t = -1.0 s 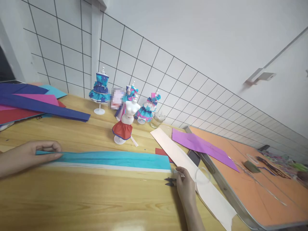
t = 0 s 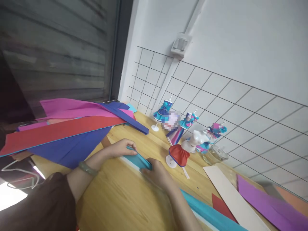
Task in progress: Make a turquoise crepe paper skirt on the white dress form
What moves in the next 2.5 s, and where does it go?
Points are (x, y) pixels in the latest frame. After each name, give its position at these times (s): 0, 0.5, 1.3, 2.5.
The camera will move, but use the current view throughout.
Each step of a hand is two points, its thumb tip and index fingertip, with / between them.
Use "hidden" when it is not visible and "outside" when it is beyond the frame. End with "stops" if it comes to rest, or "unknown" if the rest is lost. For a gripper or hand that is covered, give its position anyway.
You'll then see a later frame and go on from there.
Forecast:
turquoise crepe paper strip: (185, 198) (175, 191) (158, 186) (174, 186)
left hand: (138, 154)/(136, 153) (137, 148)/(135, 150) (131, 133)/(135, 148) (141, 152)/(143, 152)
right hand: (143, 170)/(144, 167) (132, 166)/(137, 165) (132, 165)/(140, 167) unknown

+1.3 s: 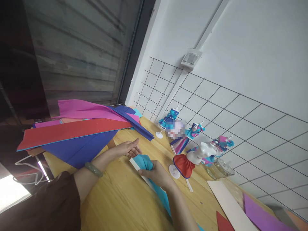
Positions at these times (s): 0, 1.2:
turquoise crepe paper strip: (164, 196) (180, 198)
left hand: (139, 139)/(141, 154) (148, 159)/(149, 159)

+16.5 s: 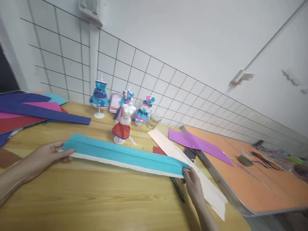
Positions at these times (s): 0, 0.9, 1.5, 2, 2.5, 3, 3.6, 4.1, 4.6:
turquoise crepe paper strip: (124, 156) (125, 159) (122, 160) (121, 157) (120, 157) (120, 158) (120, 159) (116, 158) (117, 159)
left hand: (79, 150)/(76, 148) (72, 150)/(72, 147) (74, 150)/(71, 146) (71, 149)/(71, 146) (70, 149)/(69, 144) (70, 149)/(68, 145) (69, 149)/(68, 144) (66, 148)/(67, 145) (69, 147)/(69, 143)
right hand: (183, 168)/(182, 170) (177, 171)/(177, 167) (176, 170)/(183, 181) (177, 169)/(179, 177) (177, 170)/(178, 176) (175, 171)/(178, 177) (179, 179)/(176, 177) (187, 189)/(189, 195) (173, 170)/(177, 178)

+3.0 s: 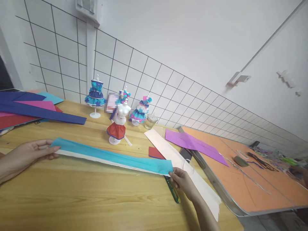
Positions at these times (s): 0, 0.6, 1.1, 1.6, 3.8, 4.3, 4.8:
turquoise crepe paper strip: (113, 158) (113, 160) (110, 158) (110, 159) (61, 156) (85, 154) (90, 153)
right hand: (169, 171)/(172, 177) (172, 180)/(170, 177) (181, 189)/(182, 196) (167, 170)/(171, 179) (42, 72)/(60, 69) (87, 165)/(94, 158) (99, 181)/(100, 181)

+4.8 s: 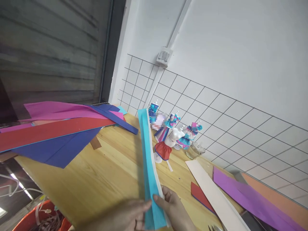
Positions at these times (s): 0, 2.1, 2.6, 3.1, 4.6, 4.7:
turquoise crepe paper strip: (148, 164) (143, 154) (139, 157) hidden (146, 164) (145, 164)
yellow-handled thread snips: (213, 228) hidden hidden hidden outside outside
left hand: (153, 198)/(158, 208) (146, 107)/(147, 108) (134, 107)/(134, 108) (130, 123)/(129, 124) (158, 184)/(156, 178) (157, 183)/(155, 176)

